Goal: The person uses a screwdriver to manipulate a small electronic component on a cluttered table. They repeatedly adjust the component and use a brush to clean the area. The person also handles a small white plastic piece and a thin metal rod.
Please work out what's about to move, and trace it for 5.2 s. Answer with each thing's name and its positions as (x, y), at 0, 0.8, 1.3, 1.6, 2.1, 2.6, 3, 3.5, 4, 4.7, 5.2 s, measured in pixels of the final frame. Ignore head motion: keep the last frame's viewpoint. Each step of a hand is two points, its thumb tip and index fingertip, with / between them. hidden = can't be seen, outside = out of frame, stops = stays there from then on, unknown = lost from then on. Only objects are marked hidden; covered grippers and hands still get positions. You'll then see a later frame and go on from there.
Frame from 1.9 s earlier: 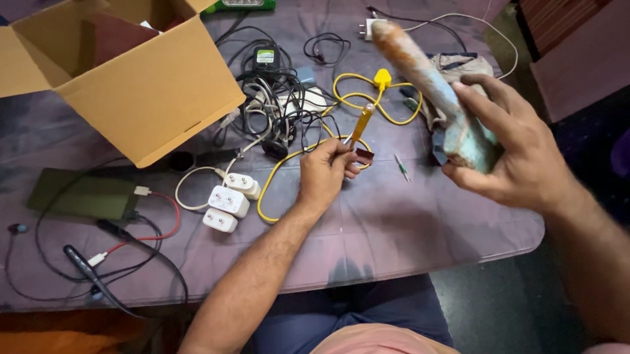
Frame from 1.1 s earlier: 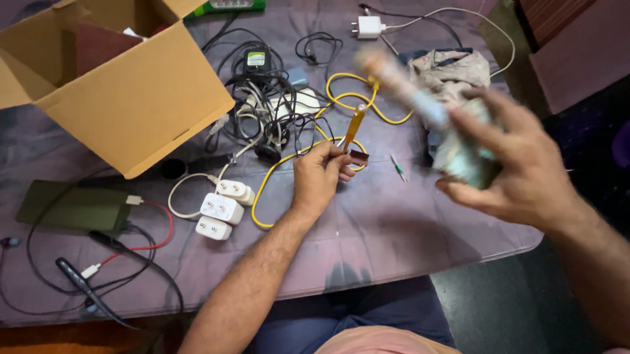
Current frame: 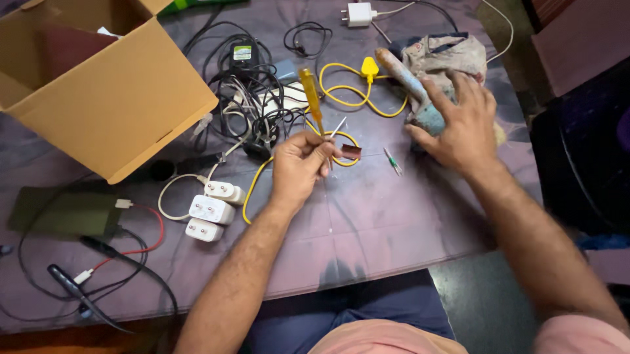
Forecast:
worn paintbrush with light blue head: (429, 114) (437, 98) (437, 98) (437, 98) (437, 98) (437, 98) (437, 98) (437, 98) (437, 98) (430, 104) (466, 126)
amber-handled screwdriver: (314, 106) (383, 113) (391, 118) (392, 121) (379, 123) (367, 133) (365, 141) (364, 146) (363, 145) (356, 136) (359, 139)
thin metal rod: (330, 162) (341, 174) (344, 167) (343, 166) (345, 170) hidden hidden hidden hidden hidden hidden
left hand: (330, 143)/(330, 147) (343, 157)/(354, 154) (344, 154)/(352, 144) (342, 153)/(352, 147) (343, 157)/(350, 151) (347, 159)/(348, 150) (346, 160)/(350, 152) (344, 160)/(350, 150) (345, 161)/(350, 152) stops
right hand: (413, 129)/(424, 78) (374, 126)/(367, 126) (378, 127)/(376, 125) (377, 132)/(376, 125) (365, 139)/(370, 123) (357, 145)/(368, 128) (357, 150)/(362, 137) (357, 151)/(358, 139) (357, 152)/(360, 144) (411, 135)/(442, 76) (449, 177)/(488, 94)

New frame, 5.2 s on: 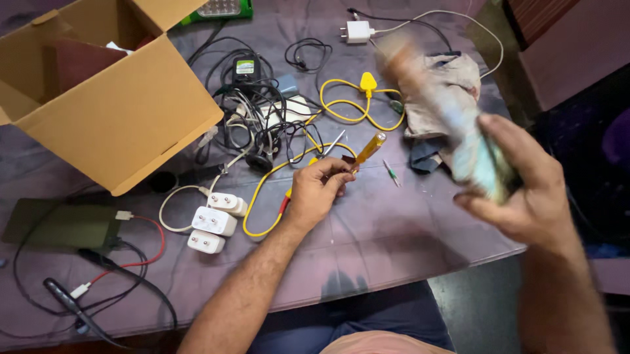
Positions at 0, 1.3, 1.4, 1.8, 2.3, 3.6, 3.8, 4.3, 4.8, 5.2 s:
worn paintbrush with light blue head: (472, 148) (455, 166) (478, 152) (432, 117) stops
amber-handled screwdriver: (364, 155) (367, 157) (367, 157) (342, 144) (355, 148) (394, 144) (393, 143) (394, 145) (375, 162) (373, 164)
right hand: (456, 196)/(493, 118) (447, 208)/(468, 136) (450, 198)/(485, 123) (415, 147)/(436, 96) (353, 166)/(350, 153) (379, 154)/(378, 147) (379, 154)/(378, 147) (377, 155)/(378, 147) (366, 167)/(366, 159) (365, 169)/(365, 162)

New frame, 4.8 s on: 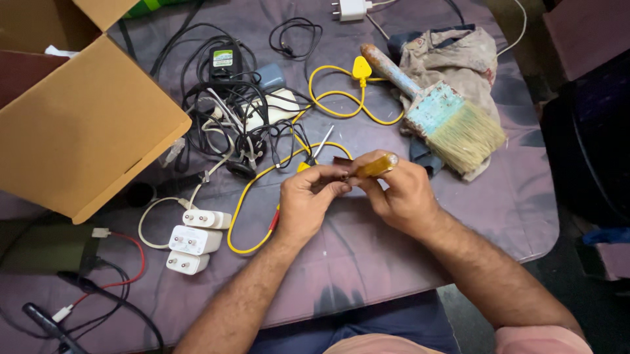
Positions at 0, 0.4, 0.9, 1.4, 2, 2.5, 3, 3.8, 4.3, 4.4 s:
worn paintbrush with light blue head: (433, 108) (433, 108) (433, 108) (433, 108) (428, 111) (451, 185) (476, 193) (419, 108) stops
amber-handled screwdriver: (368, 170) (367, 174) (364, 175) (355, 176) (349, 177) (355, 179) (361, 185) (325, 145) (309, 149) (310, 146)
thin metal rod: hidden hidden hidden hidden hidden hidden hidden (347, 200) (346, 185) (345, 185)
left hand: (344, 184)/(345, 172) (342, 183)/(346, 175) (341, 181)/(345, 173) (340, 181)/(343, 175) (338, 182)/(344, 177) (336, 181)/(345, 175) (343, 184)/(348, 176) (337, 172)/(341, 172) (334, 169)/(336, 162) (336, 170)/(336, 165)
right hand: (358, 176)/(358, 168) (358, 178)/(357, 172) (356, 180)/(355, 172) (346, 183)/(348, 170) (418, 144)/(443, 93) (450, 241)/(461, 181) (460, 247)/(492, 180) (372, 170)/(385, 145) (344, 193)/(343, 192) (344, 193)/(342, 195)

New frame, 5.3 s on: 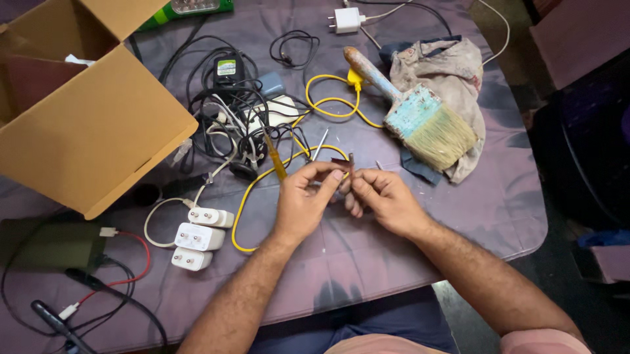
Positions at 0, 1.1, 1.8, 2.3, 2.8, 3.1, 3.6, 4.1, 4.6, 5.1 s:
thin metal rod: (351, 171) (313, 167) (326, 166) (342, 177) (343, 182) (342, 180) (337, 175) (334, 183) (339, 190) (345, 188)
small dark red sandpaper piece: (341, 163) (341, 163) (355, 156) (350, 168) (349, 173) (349, 168) (346, 171) (343, 181) (346, 191) hidden
left hand: (338, 175)/(343, 169) (298, 158)/(305, 156) (322, 172)/(326, 160) (339, 181)/(342, 173) (342, 187)/(343, 182) (343, 188)/(343, 181) (335, 179)/(333, 173) (335, 183)/(329, 178) (333, 193)/(336, 188) (333, 194)/(335, 193)
right hand: (356, 182)/(345, 191) (385, 149)/(386, 142) (359, 157)/(359, 153) (354, 174)/(351, 161) (354, 177)/(348, 169) (353, 169)/(348, 165) (359, 168)/(349, 159) (348, 188)/(344, 176) (349, 196)/(350, 189) (351, 192)/(350, 195)

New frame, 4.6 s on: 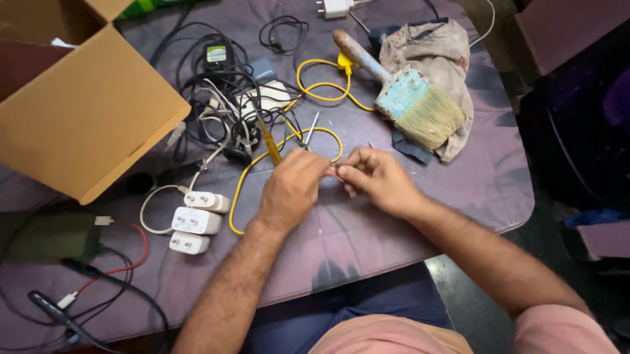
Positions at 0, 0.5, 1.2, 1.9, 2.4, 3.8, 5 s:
thin metal rod: (333, 168) (338, 165) (350, 175) (364, 186) (392, 248) (359, 214) (351, 202)
small dark red sandpaper piece: (340, 169) hidden hidden hidden (404, 250) hidden hidden
left hand: (326, 171)/(329, 165) (326, 171)/(328, 170) (346, 173)/(341, 183) (358, 184)/(353, 195) (392, 259)/(375, 260) (356, 216)/(350, 226) (350, 207)/(342, 209)
right hand: (343, 174)/(343, 167) (344, 169)/(344, 172) (375, 201)/(367, 193) (381, 193)/(377, 184) (408, 248)/(407, 239) (373, 220)/(371, 213) (366, 208)/(362, 204)

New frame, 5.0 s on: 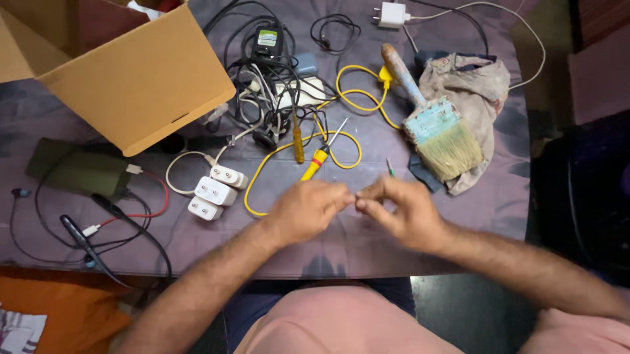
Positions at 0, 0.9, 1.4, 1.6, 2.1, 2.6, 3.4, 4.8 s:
thin metal rod: (353, 199) (361, 213) (349, 202) (354, 198) (348, 202) (324, 182) (342, 193) (332, 178)
small dark red sandpaper piece: hidden hidden (365, 204) (365, 199) (379, 183) (391, 169) (361, 182) hidden
left hand: (351, 202)/(344, 203) (358, 217)/(349, 223) (353, 214)/(350, 194) (354, 206)/(346, 199) (346, 210)/(328, 209) (312, 179)/(314, 199) (342, 196)/(340, 191) (335, 179)/(340, 185)
right hand: (366, 207)/(362, 203) (373, 219)/(372, 214) (373, 211)/(374, 202) (365, 206)/(369, 198) (353, 199)/(349, 200) (394, 154)/(393, 149) (372, 189)/(368, 172) (350, 202)/(353, 196)

